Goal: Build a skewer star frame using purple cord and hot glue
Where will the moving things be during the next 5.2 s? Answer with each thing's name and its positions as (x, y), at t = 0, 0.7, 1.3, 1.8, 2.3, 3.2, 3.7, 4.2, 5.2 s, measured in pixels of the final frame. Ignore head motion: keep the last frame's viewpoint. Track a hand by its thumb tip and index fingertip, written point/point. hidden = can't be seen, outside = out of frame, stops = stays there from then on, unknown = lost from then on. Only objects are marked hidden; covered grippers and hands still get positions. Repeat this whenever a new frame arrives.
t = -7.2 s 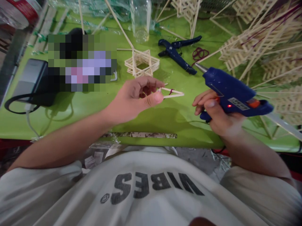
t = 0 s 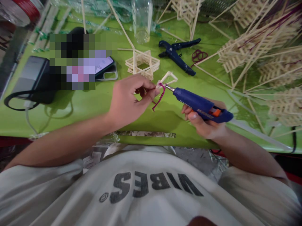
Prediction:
blue hot glue gun: hidden (204, 106) (205, 106) (205, 107) (223, 101) (223, 113) (219, 113) (221, 108) (218, 112)
small skewer triangle with purple cord: (167, 80) (165, 78) (167, 79) (165, 74) (179, 115) (166, 112) stops
left hand: (161, 90)/(152, 94) (163, 89)/(153, 93) (164, 90)/(154, 93) (164, 89)/(154, 90) (163, 111)/(164, 110) (156, 109)/(155, 101) (160, 103)/(149, 100) (159, 102)/(146, 99) (153, 105)/(155, 103)

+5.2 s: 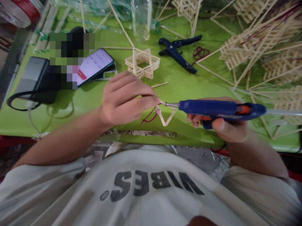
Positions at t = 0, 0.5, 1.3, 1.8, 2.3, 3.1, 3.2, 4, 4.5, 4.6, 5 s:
blue hot glue gun: (219, 110) (220, 109) (221, 109) (221, 107) (222, 104) (222, 106) (219, 108) (221, 106) (251, 79) (264, 69) (230, 78)
small skewer triangle with purple cord: (166, 112) (165, 110) (166, 110) (165, 109) (165, 112) (166, 109) (165, 109) (166, 113) (162, 70) (159, 62) (159, 64)
left hand: (153, 104)/(154, 102) (156, 104)/(154, 100) (155, 102)/(155, 99) (156, 106)/(154, 103) (154, 100)/(156, 100) (153, 103)/(154, 100) (152, 102)/(153, 100) (157, 105)/(157, 102) (154, 89)/(147, 77) (151, 81)/(144, 74) (152, 90)/(145, 73)
right hand: (214, 129)/(193, 119) (214, 127)/(193, 119) (209, 127)/(205, 123) unknown

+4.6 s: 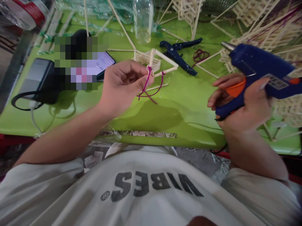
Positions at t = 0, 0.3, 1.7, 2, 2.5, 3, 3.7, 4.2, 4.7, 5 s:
blue hot glue gun: (262, 72) (230, 80) (227, 91) (220, 93) (221, 98) (213, 84) (212, 74) (200, 79) (194, 81) (192, 80)
small skewer triangle with purple cord: (160, 65) (160, 66) (168, 85) (161, 69) (163, 71) (162, 69) (151, 55) (159, 65) (163, 74) (175, 110)
left hand: (152, 83)/(146, 76) (153, 92)/(146, 75) (160, 97)/(155, 88) (157, 89)/(148, 79) (156, 92)/(149, 80) (154, 89)/(145, 76) (145, 74)/(138, 68) (153, 82)/(146, 76) (152, 83)/(150, 80) (160, 107)/(161, 106)
right hand: (260, 77)/(220, 89) (227, 80)/(208, 88) (238, 94)/(200, 102) (227, 97)/(198, 104) (228, 103)/(197, 106) (214, 84)/(197, 94) (217, 65)/(216, 76) (204, 69)/(203, 80) (200, 72)/(199, 82) (198, 77)/(200, 88)

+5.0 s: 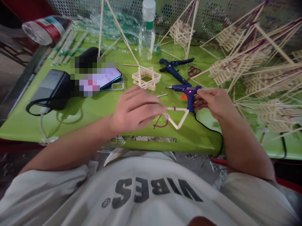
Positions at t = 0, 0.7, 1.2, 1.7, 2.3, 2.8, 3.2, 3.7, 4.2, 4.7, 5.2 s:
small skewer triangle with purple cord: (177, 116) (176, 122) (175, 124) (177, 117) (172, 99) (163, 80) (163, 80) (177, 103) (177, 101) (179, 108) (178, 111)
left hand: (164, 114)/(165, 113) (165, 119)/(166, 118) (166, 119)/(165, 119) (165, 114)/(167, 113) (165, 107)/(162, 99) (155, 89)/(152, 86) (154, 91)/(152, 87) (167, 110)/(167, 105) (169, 109)/(164, 104) (167, 111)/(169, 110) (165, 113)/(168, 112)
right hand: (193, 89)/(195, 98) (200, 96)/(194, 100) (189, 159)/(164, 110) (223, 104)/(199, 96) (170, 122)/(168, 118) (169, 119)/(167, 124) (166, 119)/(165, 126) (175, 114)/(171, 110) (175, 111)/(173, 115) (176, 116)/(174, 119) (176, 120)/(174, 119)

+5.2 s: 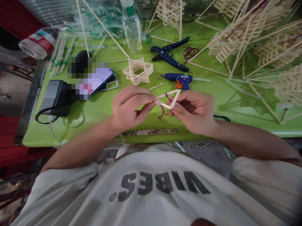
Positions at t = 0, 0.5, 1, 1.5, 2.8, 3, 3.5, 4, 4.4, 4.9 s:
small skewer triangle with purple cord: (169, 99) (168, 97) (167, 100) (167, 97) (166, 96) (166, 96) (165, 97) (165, 96) (163, 97) (162, 99)
left hand: (155, 104)/(158, 102) (156, 101)/(157, 100) (154, 101)/(156, 101) (160, 102)/(157, 99) (159, 101)/(155, 100) (161, 101)/(155, 101) (160, 101)/(156, 101) (163, 109)/(158, 100) (162, 106)/(156, 103) (164, 111)/(158, 103)
right hand: (167, 109)/(168, 108) (161, 109)/(165, 104) (175, 94)/(176, 105) (171, 94)/(178, 104) (176, 88)/(177, 94) (176, 88)/(176, 94) (174, 90)/(174, 96) (176, 87)/(177, 95) (173, 91)/(176, 97) (172, 95)/(175, 99)

